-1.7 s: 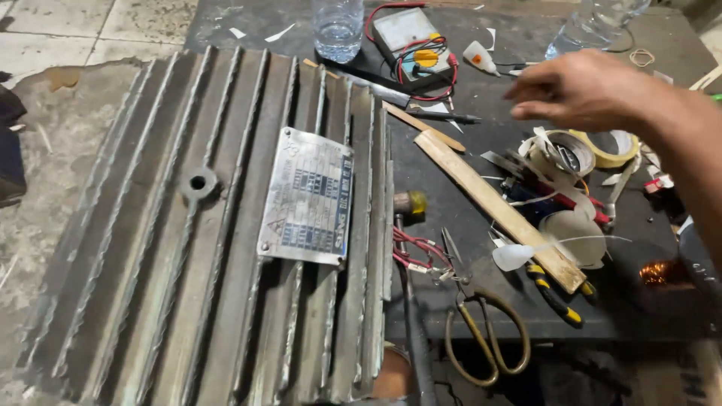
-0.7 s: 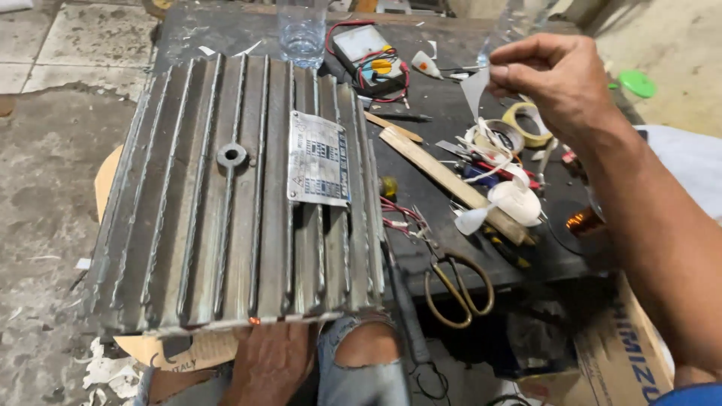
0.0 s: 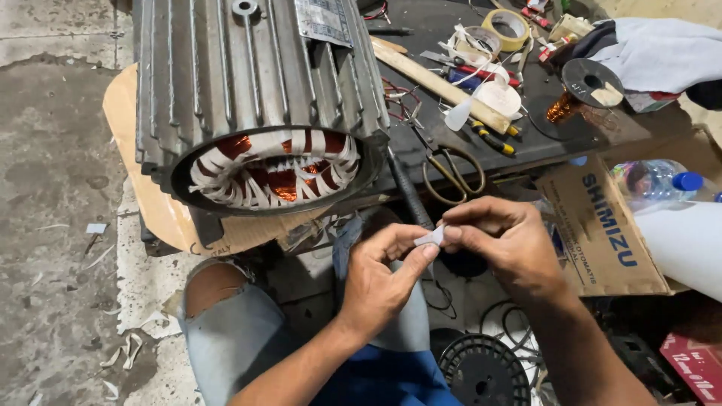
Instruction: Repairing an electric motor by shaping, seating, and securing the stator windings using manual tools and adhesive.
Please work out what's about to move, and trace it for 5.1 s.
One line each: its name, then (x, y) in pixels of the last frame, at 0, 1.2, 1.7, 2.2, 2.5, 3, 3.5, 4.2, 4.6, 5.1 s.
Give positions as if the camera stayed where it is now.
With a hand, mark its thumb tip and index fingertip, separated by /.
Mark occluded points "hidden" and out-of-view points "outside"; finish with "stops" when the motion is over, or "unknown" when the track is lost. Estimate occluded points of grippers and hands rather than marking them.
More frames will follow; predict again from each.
small white insulation paper piece: (431, 237) (320, 232) (326, 238) (346, 244) (347, 242) (351, 241) (362, 244) (337, 228) (305, 208) (304, 215)
brass-handled scissors: (444, 166) (491, 219) (402, 310) (388, 303) (388, 300) (392, 296) (397, 296) (459, 212) (455, 171) (432, 188)
left hand: (429, 254)/(432, 233) (317, 246)/(323, 236) (325, 251)/(330, 243) (346, 259)/(349, 251) (347, 258)/(350, 250) (351, 259)/(356, 254) (358, 264)/(361, 260) (329, 236)/(334, 229) (300, 220)/(303, 211) (298, 226)/(301, 216)
right hand: (454, 237)/(449, 218) (501, 252)/(505, 222) (386, 335)/(406, 331) (365, 320)/(388, 311) (364, 316)/(390, 315) (372, 315)/(397, 312) (383, 317)/(412, 312) (452, 236)/(477, 225) (458, 195)/(482, 177) (385, 229)/(385, 207)

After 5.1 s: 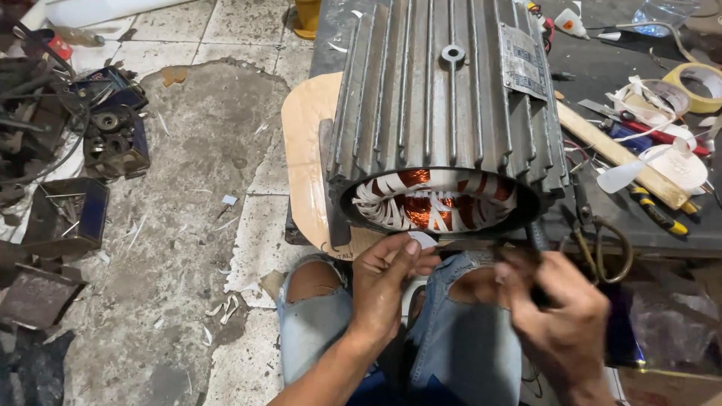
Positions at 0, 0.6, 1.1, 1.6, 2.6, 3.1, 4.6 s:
left hand: (414, 249)/(417, 240) (398, 260)/(403, 248) (384, 260)/(388, 249) (385, 255)/(390, 231) (387, 248)/(392, 219) (376, 258)/(380, 237) (386, 236)/(390, 218)
right hand: (506, 274)/(512, 252) (427, 238)/(432, 229) (404, 233)/(408, 242) (407, 238)/(402, 221) (407, 236)/(404, 230) (398, 242)/(387, 242) (420, 241)/(414, 223)

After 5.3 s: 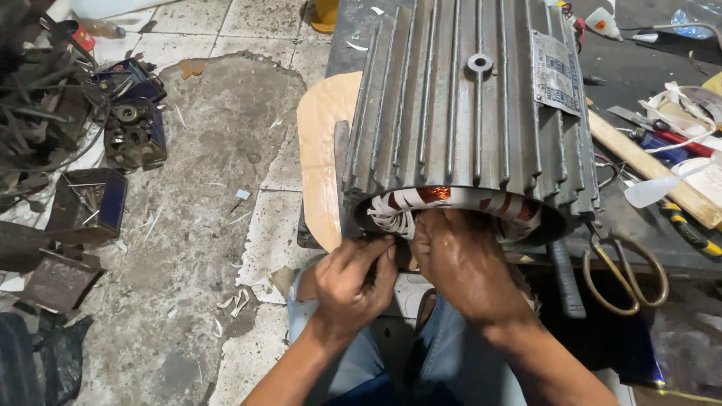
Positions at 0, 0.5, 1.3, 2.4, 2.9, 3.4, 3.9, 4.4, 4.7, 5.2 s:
left hand: (388, 250)/(387, 238) (394, 250)/(400, 246) (405, 249)/(411, 228) (402, 250)/(410, 229) (399, 251)/(409, 232) (401, 255)/(412, 232) (398, 249)/(398, 247) (391, 251)/(387, 255) stops
right hand: (430, 228)/(434, 231) (419, 235)/(427, 242) (437, 271)/(429, 242) (427, 270)/(422, 244) (423, 269)/(417, 245) (422, 259)/(419, 248) (435, 233)/(425, 227) (411, 234)/(404, 224) (412, 234)/(416, 254) (413, 232)/(413, 229)

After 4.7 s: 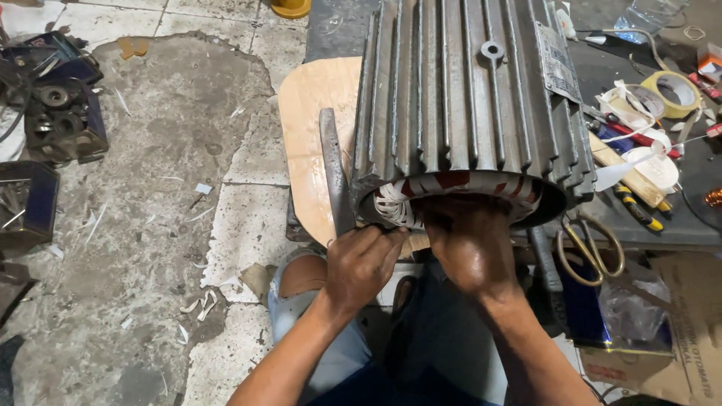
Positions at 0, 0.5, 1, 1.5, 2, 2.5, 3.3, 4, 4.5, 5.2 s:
white glue bottle with long nozzle: (610, 177) (610, 177) (610, 177) (610, 177) (610, 177) (610, 177) (610, 177) (610, 177) (610, 177) (561, 152)
left hand: (403, 231)/(402, 236) (402, 230)/(403, 234) (403, 231)/(401, 235) (402, 230)/(400, 237) (401, 228)/(398, 239) (400, 228)/(400, 235) (397, 230)/(400, 230) (406, 236)/(410, 232) (418, 224)/(417, 207) (408, 228)/(411, 212)
right hand: (429, 211)/(433, 231) (427, 211)/(425, 208) (430, 213)/(423, 209) (440, 203)/(439, 210) (432, 215)/(424, 213) (429, 204)/(434, 238) (429, 205)/(432, 205) (478, 267)/(473, 247) (592, 197)/(640, 180) (572, 162)/(606, 153)

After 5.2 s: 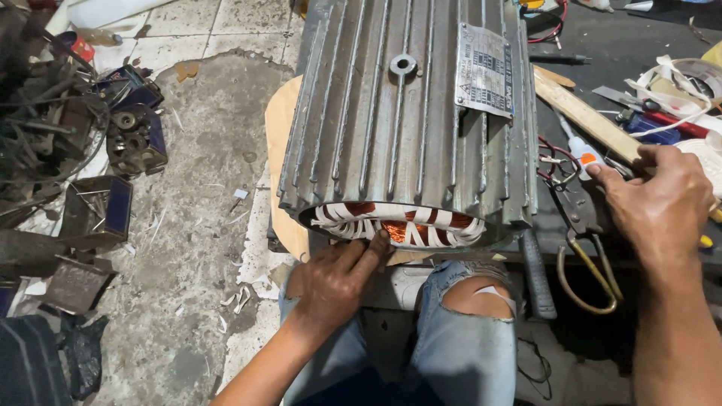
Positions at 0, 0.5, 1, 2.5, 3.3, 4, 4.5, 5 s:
white glue bottle with long nozzle: (585, 157) (599, 153) (705, 352) (614, 368) (610, 155) (625, 156) stops
right hand: (600, 168)/(647, 156) (596, 171)/(615, 160) (694, 326)/(683, 324) (622, 367)/(587, 359) (604, 169)/(623, 159) (649, 218)/(678, 192) outside outside

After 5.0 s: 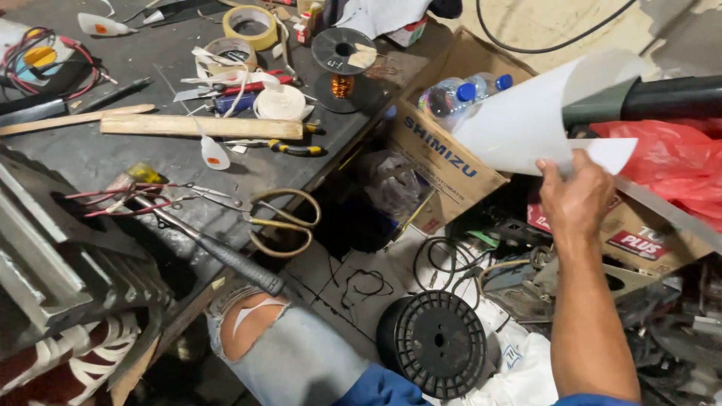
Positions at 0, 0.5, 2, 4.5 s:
large rolled white insulation sheet: (539, 118) (507, 164) hidden hidden
right hand: (540, 164)/(569, 158) (533, 186)/(543, 187) (442, 265)/(439, 257) unknown

